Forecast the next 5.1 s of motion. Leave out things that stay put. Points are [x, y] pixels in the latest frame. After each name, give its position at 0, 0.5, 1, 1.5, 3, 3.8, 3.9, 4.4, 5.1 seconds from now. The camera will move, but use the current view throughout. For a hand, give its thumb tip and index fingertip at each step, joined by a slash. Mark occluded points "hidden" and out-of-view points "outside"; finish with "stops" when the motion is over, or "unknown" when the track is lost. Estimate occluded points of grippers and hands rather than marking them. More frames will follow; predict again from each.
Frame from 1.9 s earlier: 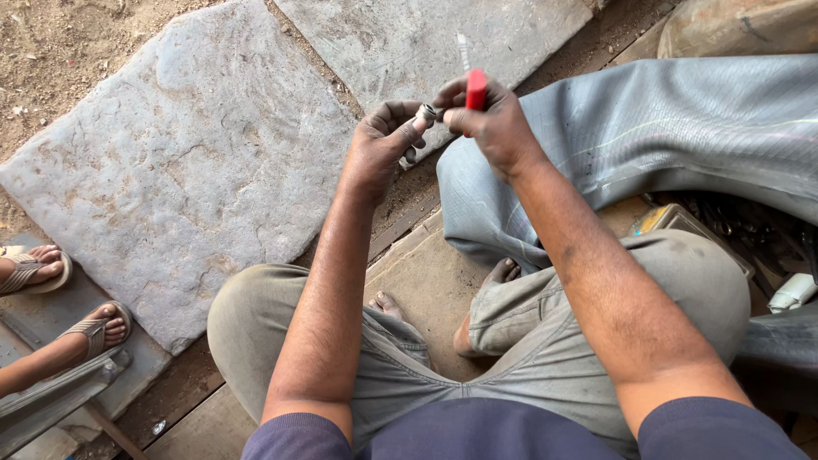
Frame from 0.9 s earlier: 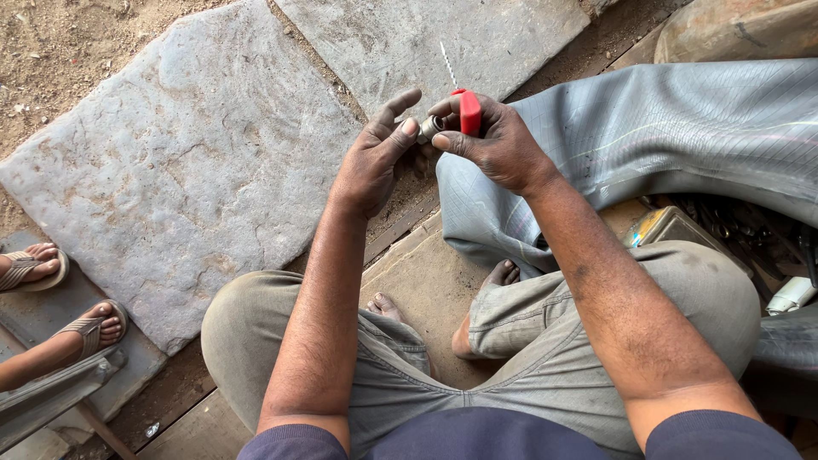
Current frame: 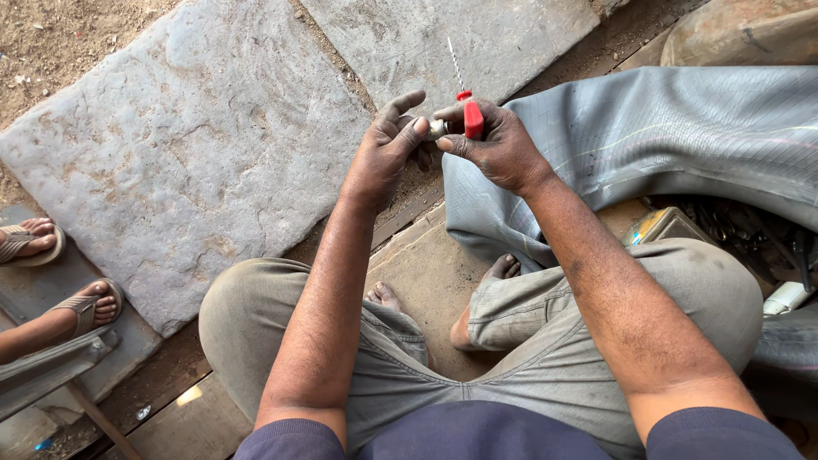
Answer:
red T-handle reamer tool: [472, 115] [469, 116] [467, 119] [465, 119] [454, 113] [756, 201] [805, 215] hidden hidden
small cylindrical metal fitting: [436, 128] [434, 128] [436, 130] [434, 130] [427, 123] [392, 131] [395, 132] [397, 120] [368, 144]
left hand: [425, 120]/[423, 95] [423, 118]/[423, 95] [421, 120]/[429, 106] [419, 119]/[429, 109] [421, 126]/[426, 123] [400, 143]/[389, 129] [401, 142]/[390, 125] [399, 136]/[396, 118] [377, 154]/[373, 150]

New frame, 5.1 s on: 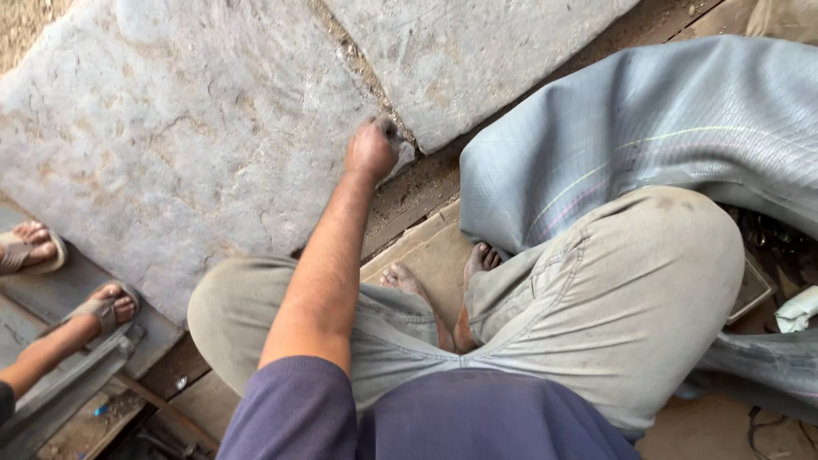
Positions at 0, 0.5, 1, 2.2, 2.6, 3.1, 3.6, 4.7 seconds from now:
red T-handle reamer tool: hidden [719, 347] hidden [472, 102] [485, 97] [480, 86] [470, 107] [434, 131]
left hand: [399, 140]/[394, 135] [399, 136]/[397, 133] [377, 152]/[381, 140] [393, 146]/[401, 134] [390, 149]/[397, 135] [393, 149]/[400, 134] stops
right hand: [561, 283]/[560, 270] [705, 349]/[691, 328] [557, 124]/[552, 123] [456, 124]/[474, 109] [468, 120]/[487, 105] [463, 111]/[481, 95] [455, 131]/[474, 114] [424, 144]/[428, 124]

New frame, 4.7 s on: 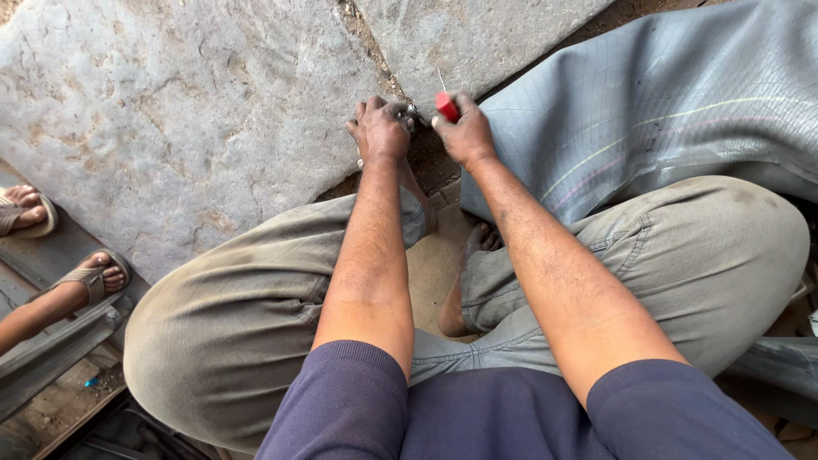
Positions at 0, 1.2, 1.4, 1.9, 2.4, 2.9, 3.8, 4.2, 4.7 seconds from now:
red T-handle reamer tool: [447, 107] [458, 51] [458, 51] [458, 51] [458, 51] [453, 51] [441, 84] stops
right hand: [436, 121]/[441, 100] [420, 121]/[414, 104] [422, 124]/[414, 107] [419, 125]/[409, 108] [419, 126]/[409, 108] [475, 78]/[452, 44] [436, 101]/[443, 96] stops

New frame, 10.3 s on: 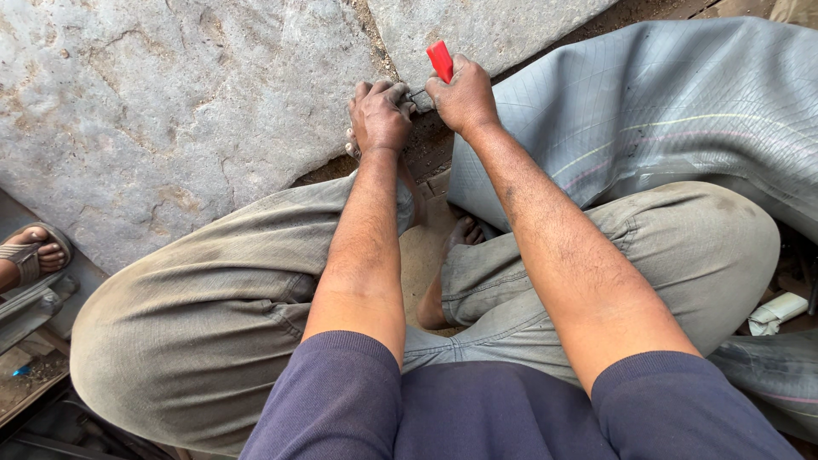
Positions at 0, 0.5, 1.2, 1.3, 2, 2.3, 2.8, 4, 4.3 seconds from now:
red T-handle reamer tool: [442, 64] [440, 66] [427, 59] [427, 60] [422, 59] [417, 56] [373, 51] [392, 79] [402, 66]
left hand: [411, 107]/[406, 88] [411, 107]/[406, 89] [421, 101]/[418, 72] [421, 97]/[419, 74] [405, 67]/[422, 71] [411, 93]/[409, 70] [398, 87]/[395, 73] [399, 98]/[399, 89] [413, 78]/[413, 72]
right hand: [433, 79]/[443, 81] [430, 82]/[437, 78] [423, 80]/[433, 77] [422, 80]/[434, 77] [421, 85]/[435, 52] [406, 84]/[430, 46] [444, 70]/[451, 32] [677, 208]/[686, 214] [683, 204]/[693, 208]

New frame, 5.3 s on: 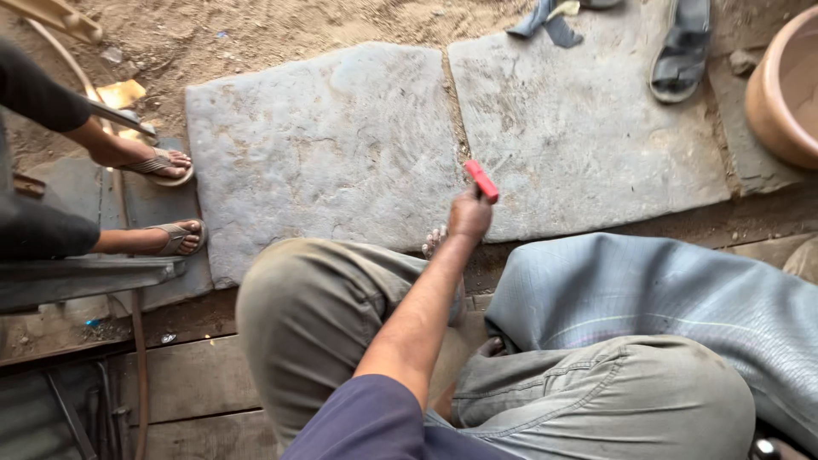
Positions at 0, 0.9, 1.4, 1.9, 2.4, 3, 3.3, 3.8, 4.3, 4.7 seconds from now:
red T-handle reamer tool: [481, 181] [500, 165] [559, 173] [531, 182] [526, 182] [529, 181] [527, 181] stops
left hand: [492, 193]/[491, 188] [503, 175]/[498, 173] [496, 205]/[495, 184] stops
right hand: [706, 307]/[718, 306] [545, 175]/[554, 168] [544, 185]/[562, 174] [525, 196]/[531, 195] [517, 193]/[529, 193] stops

